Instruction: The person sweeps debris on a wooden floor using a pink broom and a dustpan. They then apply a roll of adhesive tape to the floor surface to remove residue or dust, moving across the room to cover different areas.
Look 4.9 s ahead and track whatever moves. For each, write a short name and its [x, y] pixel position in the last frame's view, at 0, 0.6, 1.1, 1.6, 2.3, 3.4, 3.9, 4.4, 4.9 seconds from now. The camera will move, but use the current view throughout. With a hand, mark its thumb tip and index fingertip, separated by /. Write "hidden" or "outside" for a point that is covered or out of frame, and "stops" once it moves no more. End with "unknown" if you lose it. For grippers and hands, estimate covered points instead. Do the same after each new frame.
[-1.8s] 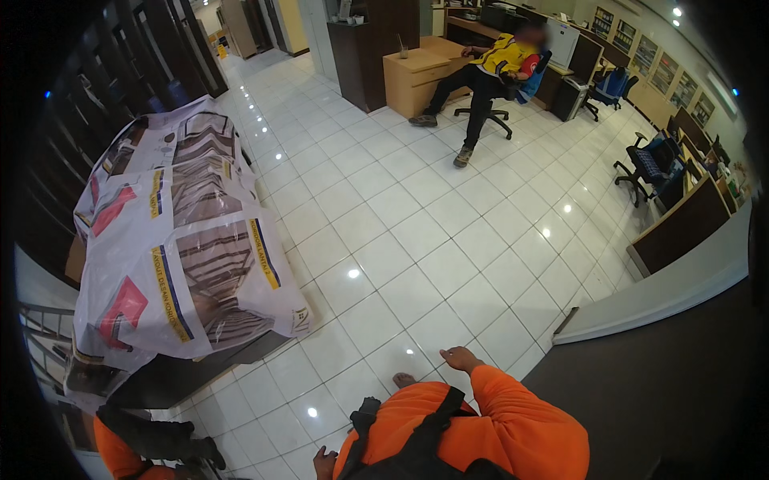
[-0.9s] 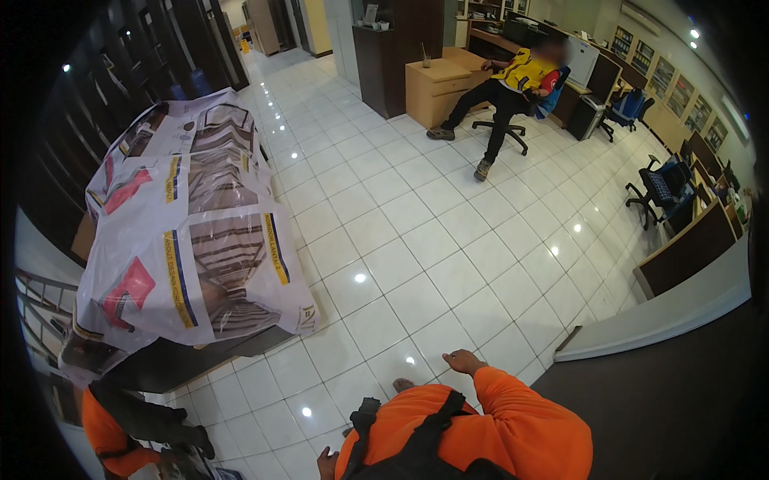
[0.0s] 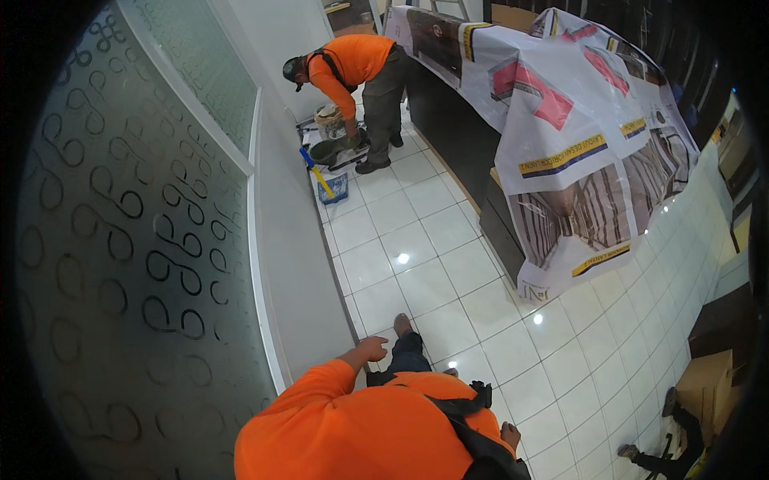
left hand: [385, 352]/[387, 340] [405, 343]/[404, 332] [395, 346]/[396, 335] [399, 346]/[399, 334] [398, 345]/[399, 333] [400, 347]/[401, 335] [398, 347]/[398, 335] [400, 340]/[400, 327] [399, 341]/[398, 329]
right hand: [504, 422]/[508, 422] [510, 422]/[512, 423] [507, 420]/[509, 423] [514, 418]/[515, 421] [514, 415]/[512, 419] [519, 416]/[515, 425] [514, 415]/[514, 418] [504, 418]/[505, 421] [506, 418]/[511, 420]

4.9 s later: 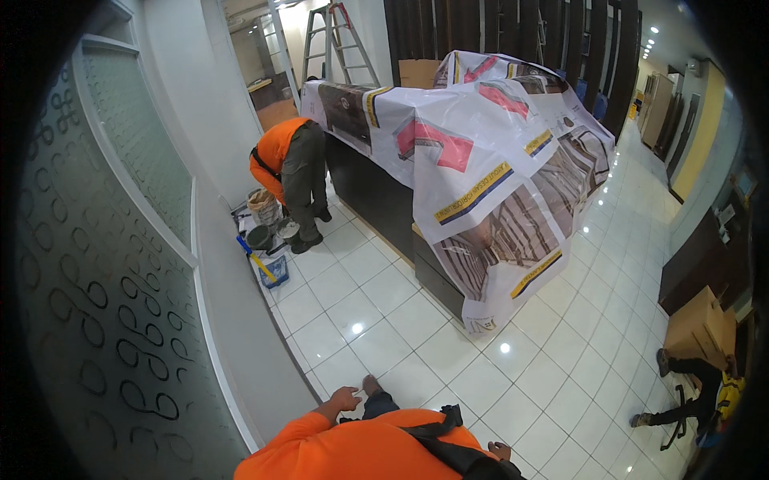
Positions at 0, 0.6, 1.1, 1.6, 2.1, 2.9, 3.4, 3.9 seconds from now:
left hand: [361, 401]/[357, 391] [356, 397]/[361, 387] [423, 346]/[425, 339] [439, 333]/[436, 327] [517, 324]/[510, 321] [589, 218]/[584, 216] [604, 224]/[595, 222] [618, 188]/[612, 187]
right hand: [490, 442]/[497, 443] [504, 417]/[510, 415] [557, 380]/[561, 381] [573, 372]/[575, 375] [613, 334]/[616, 329] [633, 321]/[636, 323] [660, 263]/[661, 263] [658, 247]/[659, 251]

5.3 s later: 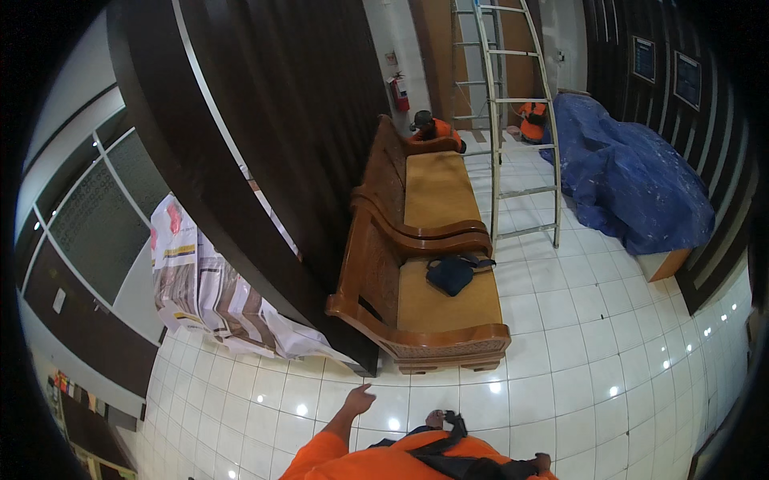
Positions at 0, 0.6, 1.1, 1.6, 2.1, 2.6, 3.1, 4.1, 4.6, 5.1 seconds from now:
left hand: [375, 397]/[370, 387] outside outside outside outside outside [312, 469]/[308, 467] [222, 433]/[220, 433] [216, 441]/[217, 446] [163, 379]/[162, 381]
right hand: [527, 462]/[534, 455] [520, 432]/[524, 421] [525, 427]/[524, 416] [459, 410]/[461, 396] [230, 400]/[213, 341] [487, 454]/[495, 446] [384, 387]/[396, 385] [307, 388]/[314, 384] [215, 335]/[216, 334] [200, 335]/[205, 337]

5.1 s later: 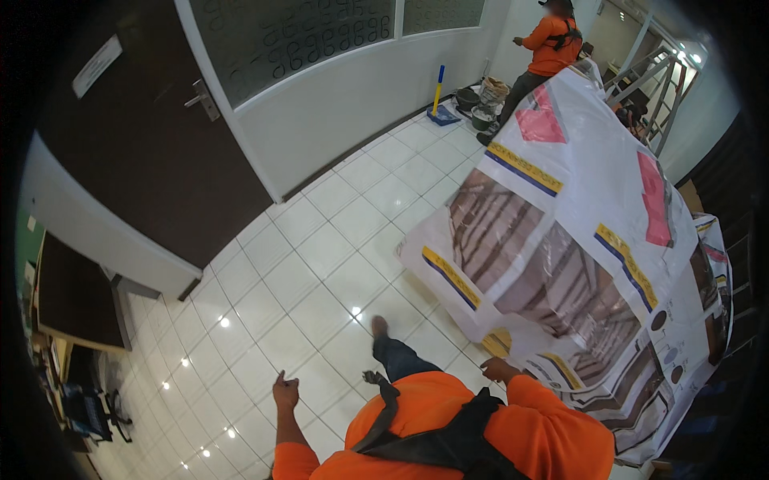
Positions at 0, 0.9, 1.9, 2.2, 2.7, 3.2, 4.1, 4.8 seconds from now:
blue dustpan with yellow and blue handle: [441, 114] [441, 114] [441, 114] [441, 114] [441, 114] [441, 114] [441, 102] [447, 97]
left hand: [296, 382]/[283, 372] [273, 227]/[265, 231] [348, 134]/[343, 135] [389, 119]/[384, 120] [432, 80]/[423, 83] [443, 80]/[431, 79] [437, 69]/[433, 70] [446, 66]/[443, 66]
right hand: [487, 372]/[480, 368] [418, 252]/[417, 255] [457, 186]/[454, 188] [477, 179]/[475, 182] [485, 171]/[484, 177] [458, 139]/[458, 146] [377, 142]/[374, 147] [424, 95]/[421, 102]

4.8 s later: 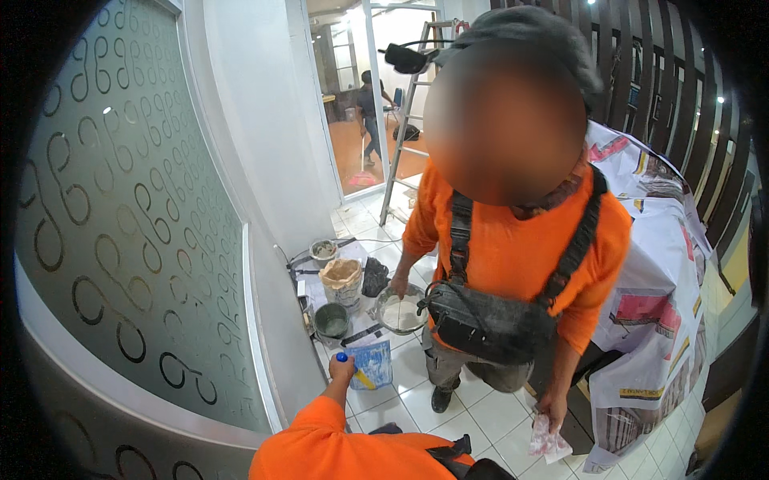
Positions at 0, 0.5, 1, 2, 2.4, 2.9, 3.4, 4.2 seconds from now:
blue dustpan with yellow and blue handle: [369, 366] [404, 342] [407, 303] [365, 224] [365, 203] [367, 186] [382, 176] [402, 172]
left hand: [352, 356]/[342, 358] [384, 329]/[376, 328] [369, 284]/[366, 285] [343, 195]/[340, 196] [347, 171]/[344, 172] [351, 154]/[349, 156] [373, 142]/[371, 144] [391, 139]/[391, 140]
right hand: [438, 435]/[442, 439] [472, 335]/[481, 332] [525, 390]/[529, 389] [416, 204]/[416, 215] [409, 178]/[409, 185] [390, 179]/[391, 185] [399, 160]/[399, 166] [421, 146]/[422, 151]

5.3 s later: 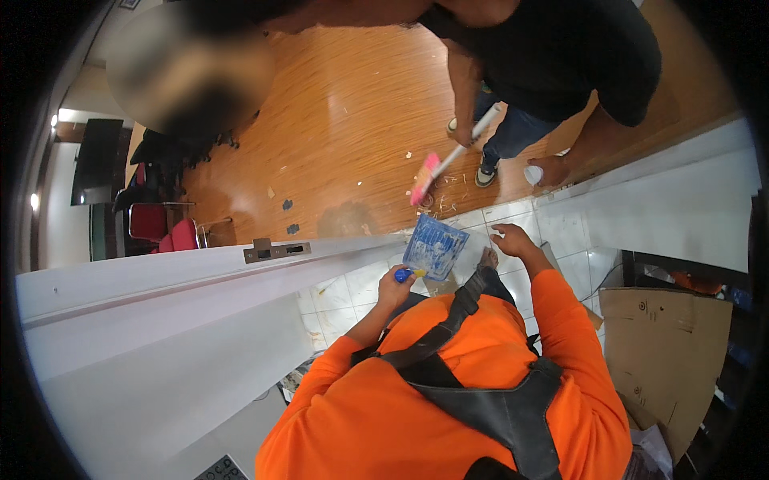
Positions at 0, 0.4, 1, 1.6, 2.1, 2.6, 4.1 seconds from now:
blue dustpan with yellow and blue handle: [434, 248] [439, 261] [433, 248] [420, 243] [420, 245] [429, 235] [427, 211]
left hand: [414, 276]/[406, 268] [431, 277]/[421, 273] [423, 280]/[413, 273] [405, 289]/[397, 281] [405, 286]/[395, 282] [416, 274]/[405, 271] [380, 236]/[370, 239]
right hand: [492, 237]/[494, 228] [518, 264]/[521, 256] [523, 282]/[528, 277] [509, 250]/[511, 246] [510, 237]/[512, 233] [492, 200]/[490, 193] [564, 253]/[564, 247]

